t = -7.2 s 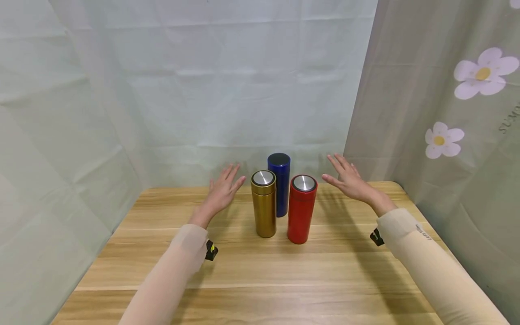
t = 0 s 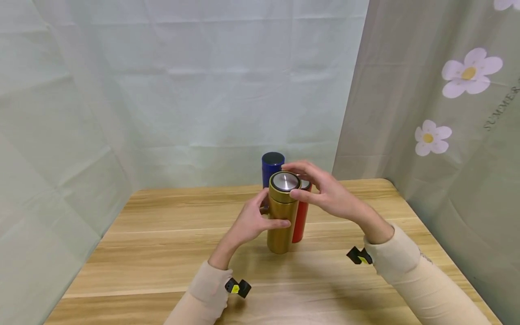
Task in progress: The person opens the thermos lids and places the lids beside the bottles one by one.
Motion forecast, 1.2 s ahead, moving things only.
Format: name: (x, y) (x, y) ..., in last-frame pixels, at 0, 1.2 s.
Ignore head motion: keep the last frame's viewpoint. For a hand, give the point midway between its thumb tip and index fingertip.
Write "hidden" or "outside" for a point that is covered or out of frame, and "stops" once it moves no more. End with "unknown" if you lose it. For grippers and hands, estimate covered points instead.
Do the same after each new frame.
right hand: (277, 181) (271, 190)

